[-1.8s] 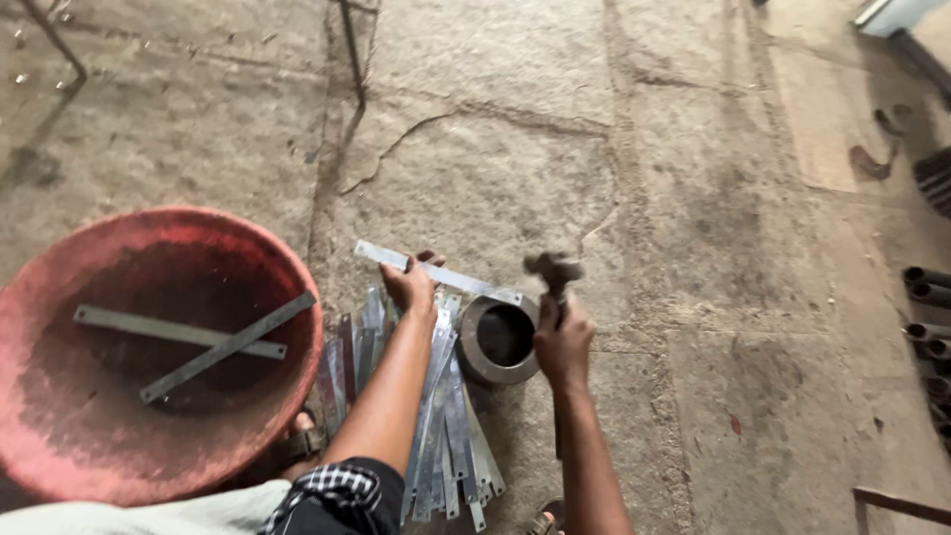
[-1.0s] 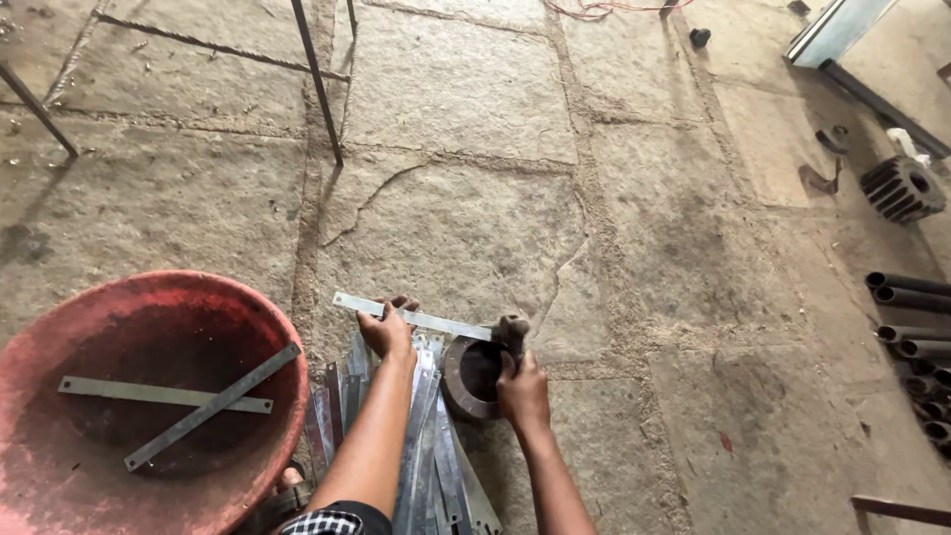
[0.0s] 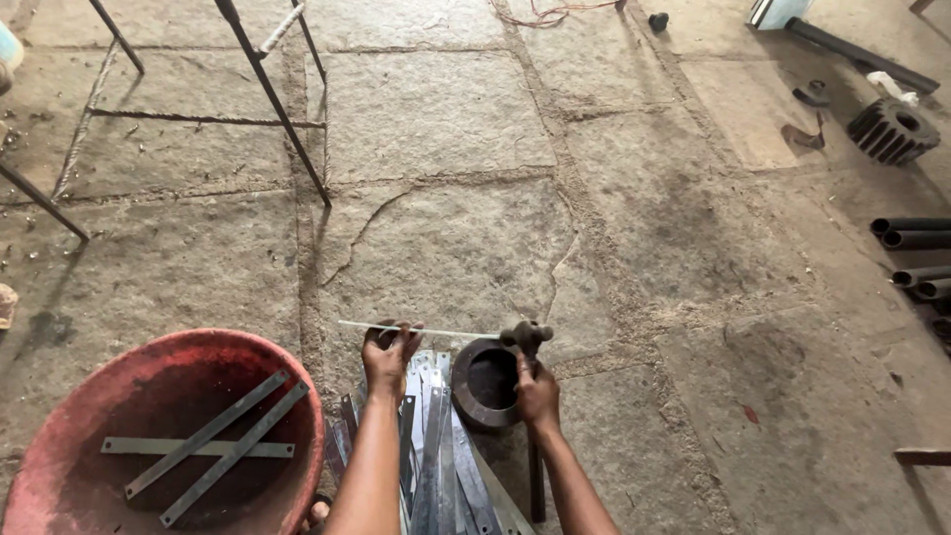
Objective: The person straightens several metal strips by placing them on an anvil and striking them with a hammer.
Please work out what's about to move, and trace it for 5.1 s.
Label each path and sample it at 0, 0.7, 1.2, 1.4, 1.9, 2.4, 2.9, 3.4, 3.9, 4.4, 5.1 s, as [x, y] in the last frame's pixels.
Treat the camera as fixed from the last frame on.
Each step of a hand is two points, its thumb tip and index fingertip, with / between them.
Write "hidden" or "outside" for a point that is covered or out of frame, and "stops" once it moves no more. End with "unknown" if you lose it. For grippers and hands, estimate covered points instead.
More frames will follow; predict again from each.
ball-peen hammer: [530, 386] [529, 377] [520, 383] [556, 422] [547, 428] [558, 442] [552, 431] [542, 432] [544, 397] [541, 384] [536, 383]
flat metal strip: [419, 330] [419, 340] [407, 345] [388, 352] [389, 458] hidden hidden hidden hidden hidden hidden
flat metal strip: [235, 453] [235, 453] [235, 453] [235, 453] [235, 453] [259, 449] [246, 418] [419, 361] [424, 368] stops
left hand: [403, 328]/[394, 322] [402, 333]/[389, 338] [389, 337]/[372, 340] [367, 338]/[355, 346] [397, 418]/[383, 412] [270, 430]/[255, 426] [244, 435]/[239, 426] [418, 359]/[407, 349] [425, 369]/[408, 367] stops
right hand: [522, 356]/[517, 377] [514, 350]/[525, 360] [504, 361]/[520, 369] [539, 388]/[551, 405] [529, 406]/[542, 412] [541, 414]/[551, 422] [538, 408]/[549, 416] [528, 412]/[538, 419] [529, 367]/[533, 378] [525, 359]/[539, 366] [522, 358]/[527, 361]

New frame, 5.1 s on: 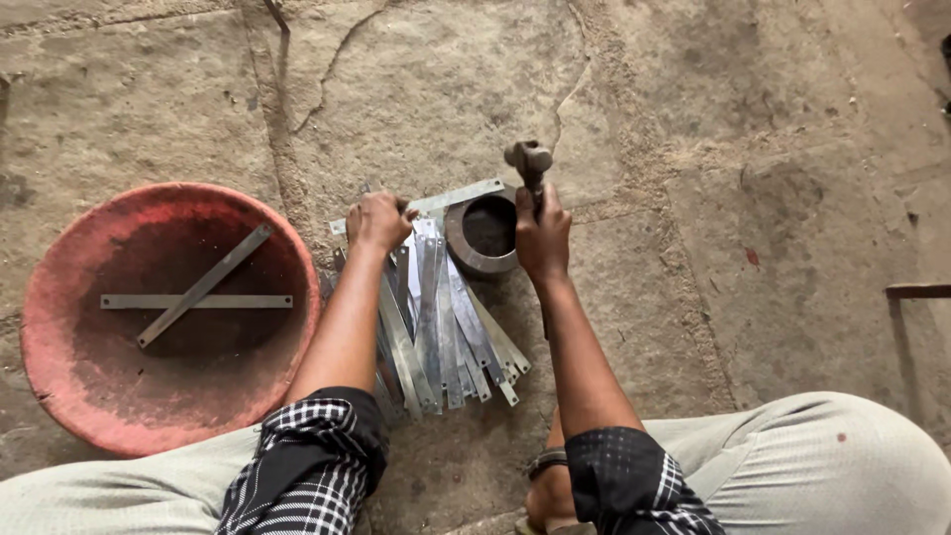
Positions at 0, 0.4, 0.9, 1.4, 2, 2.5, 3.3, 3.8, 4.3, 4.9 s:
ball-peen hammer: [536, 218] [539, 214] [539, 228] [547, 192] [520, 224] [564, 227] [513, 222] [515, 221] [502, 215] [503, 222]
flat metal strip: [416, 207] [416, 210] [419, 216] [424, 221] [424, 223] [382, 158] [396, 174] [394, 177] [389, 179] [378, 161]
left hand: [416, 213]/[407, 208] [416, 215]/[403, 219] [426, 228]/[406, 215] [427, 220]/[410, 239] [422, 217]/[399, 230] [421, 156]/[414, 153] [445, 180]/[430, 197] [442, 177]/[430, 195] [441, 177]/[429, 196] [420, 177]/[409, 164]
right hand: [523, 192]/[528, 196] [527, 193]/[536, 197] [525, 202]/[537, 210] [532, 164]/[538, 156] [508, 197]/[524, 191] [553, 190]/[556, 202] [496, 197]/[508, 199] [497, 191]/[506, 185] [491, 179]/[507, 170] [487, 198]/[503, 194]

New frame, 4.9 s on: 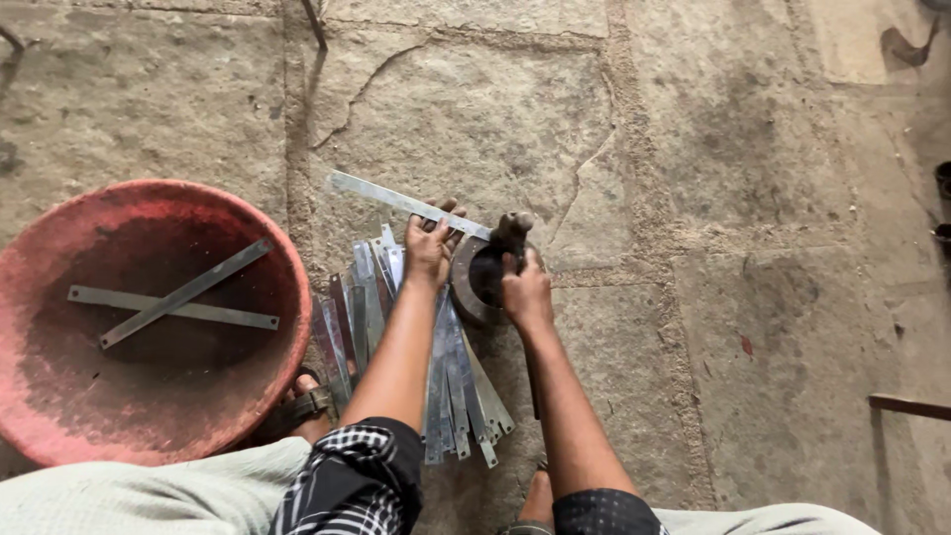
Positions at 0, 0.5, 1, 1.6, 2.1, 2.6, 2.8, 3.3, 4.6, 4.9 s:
ball-peen hammer: [520, 279] [546, 278] [523, 282] [527, 325] [521, 346] [558, 349] [562, 353] [562, 352] [572, 307] [573, 293]
flat metal strip: [412, 205] [413, 213] [412, 209] [399, 319] [411, 304] hidden hidden hidden hidden hidden
flat metal strip: [184, 294] [184, 294] [184, 294] [184, 294] [184, 294] [184, 294] [202, 325] [227, 289] [443, 265] [440, 267]
left hand: [444, 221]/[436, 207] [455, 220]/[439, 231] [453, 214]/[436, 225] [420, 339]/[403, 327] [427, 345]/[414, 341] [216, 300]/[221, 306] [235, 311]/[226, 303] [240, 281]/[241, 277] [480, 271]/[477, 258] [477, 270]/[476, 259]
right hand: [509, 254]/[523, 251] [539, 247]/[536, 250] [512, 256]/[527, 258] [513, 307]/[529, 308] [509, 327]/[523, 326] [550, 321]/[563, 325] [559, 325]/[567, 327] [561, 325]/[566, 329] [567, 280]/[567, 269] [578, 270]/[567, 264]

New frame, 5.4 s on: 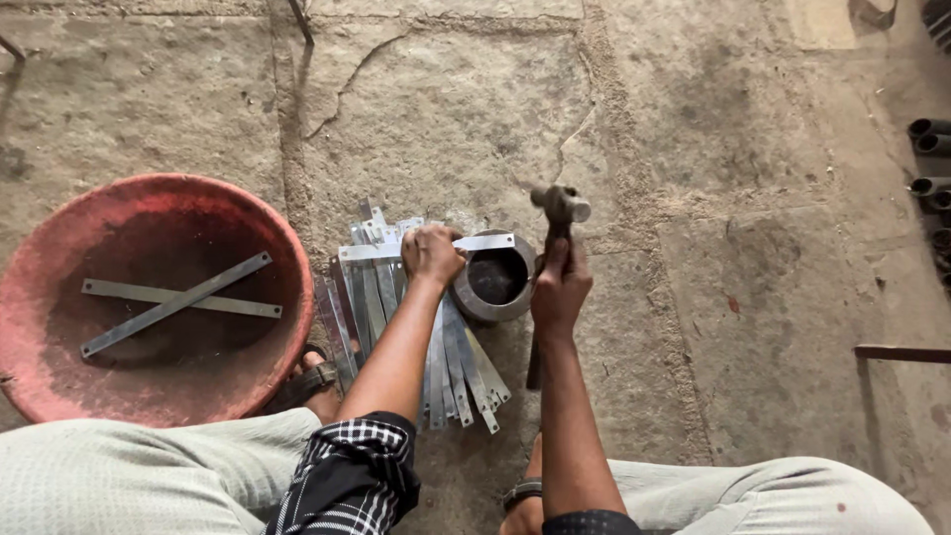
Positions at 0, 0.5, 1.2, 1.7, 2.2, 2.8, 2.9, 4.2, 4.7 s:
ball-peen hammer: [553, 265] [540, 274] [543, 288] [527, 280] [542, 272] [551, 281] [547, 284] [539, 292] [536, 294]
flat metal strip: [426, 247] [425, 252] [427, 259] [425, 262] [430, 268] [425, 230] [421, 230] [424, 229] [427, 225]
left hand: [463, 251]/[459, 240] [463, 250]/[459, 239] [460, 247]/[451, 246] [465, 246]/[445, 247] [453, 244]/[436, 259] [424, 218]/[413, 219] [426, 217]/[412, 217] [433, 217]/[426, 223] [432, 211]/[427, 221]
right hand: [558, 242]/[543, 247] [541, 245]/[537, 240] [539, 258]/[537, 255] [517, 253]/[539, 241] [532, 250]/[535, 259] [542, 250]/[548, 255] [537, 253]/[543, 246] [534, 269]/[539, 276] [527, 261]/[536, 259]

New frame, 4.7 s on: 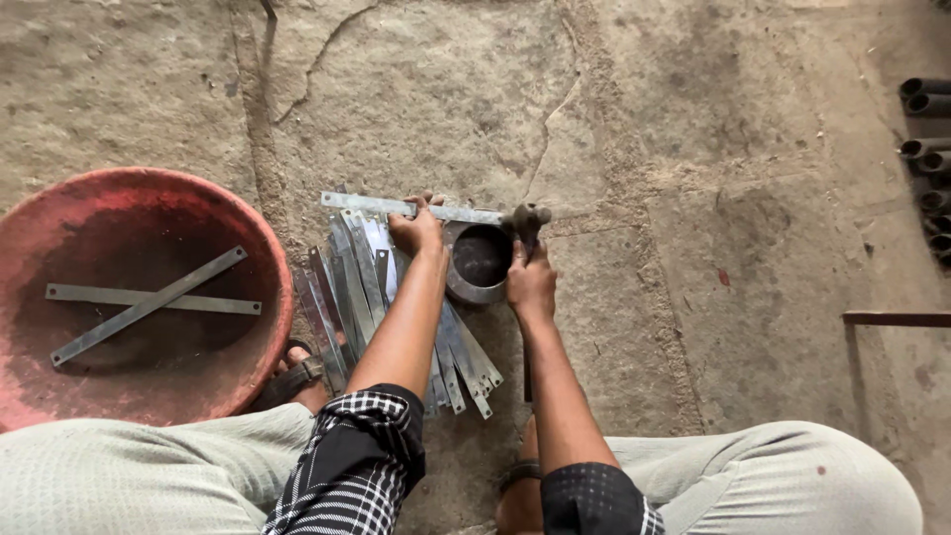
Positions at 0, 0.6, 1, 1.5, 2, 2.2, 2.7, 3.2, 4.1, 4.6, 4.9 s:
ball-peen hammer: [528, 272] [539, 297] [545, 314] [549, 321] [543, 319] [543, 320] [543, 326] [541, 328] [535, 316] [554, 253] [535, 265]
flat metal strip: [413, 208] [375, 254] [373, 299] hidden hidden hidden hidden hidden hidden hidden hidden
flat metal strip: [149, 306] [149, 306] [149, 306] [149, 306] [169, 314] [173, 302] [216, 327] [185, 326] stops
flat metal strip: hidden [141, 291] [141, 291] [141, 291] [155, 303] [174, 299] [217, 326] [188, 304] [428, 218] [422, 222] [420, 223]
yellowish flat metal strip: [153, 299] [153, 299] [153, 299] [153, 299] [171, 297] [173, 306] [217, 331] [209, 319] stops
left hand: [419, 192]/[415, 202] [383, 244]/[369, 240] [388, 284]/[370, 279] [191, 245]/[172, 232] [188, 274]/[185, 269] [199, 258]/[183, 263] [234, 300]/[226, 290] [180, 268]/[186, 267] [453, 217]/[454, 204] [452, 226]/[450, 212] [451, 226]/[450, 214]
right hand: [517, 240]/[526, 237] [530, 273]/[544, 275] [536, 289]/[552, 289] [541, 297]/[550, 298] [534, 294]/[546, 293] [536, 292]/[546, 293] [538, 298]/[547, 299] [538, 298]/[545, 299] [530, 288]/[537, 289] [546, 226]/[544, 226] [528, 231]/[531, 223]

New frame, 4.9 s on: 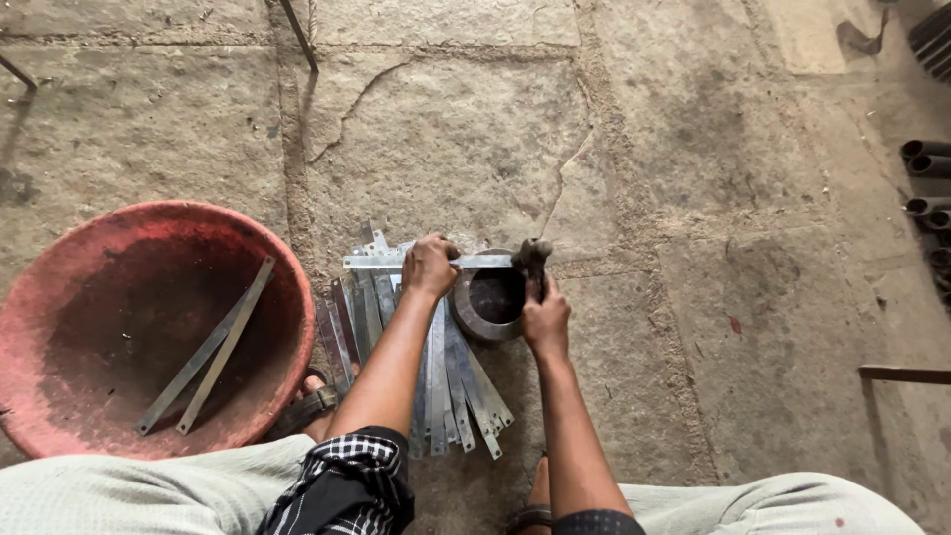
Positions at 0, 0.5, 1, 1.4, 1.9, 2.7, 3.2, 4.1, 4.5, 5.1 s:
ball-peen hammer: [538, 305] [540, 311] [546, 296] [533, 298] [573, 320] [545, 295] [526, 308] [554, 352] stops
flat metal strip: [429, 262] [426, 259] [429, 279] [427, 282] [438, 219] [432, 247] [421, 249] hidden hidden hidden
yellowish flat metal strip: [226, 346] [226, 346] [226, 346] [226, 346] [226, 346] [226, 346] [226, 346] [226, 346] [230, 349] [254, 346]
left hand: [459, 266]/[458, 254] [446, 261]/[456, 255] [459, 270]/[448, 264] [452, 273]/[443, 269] [442, 217]/[440, 213] [435, 242]/[422, 239] [427, 242]/[417, 240] [369, 310]/[360, 306] [273, 339]/[250, 326] [280, 305]/[274, 299]
right hand: [531, 272]/[535, 265] [534, 284]/[539, 281] [538, 277]/[534, 269] [524, 279]/[520, 278] [574, 287]/[569, 289] [538, 275]/[534, 265] [523, 280]/[530, 274] [546, 328]/[559, 317] stops

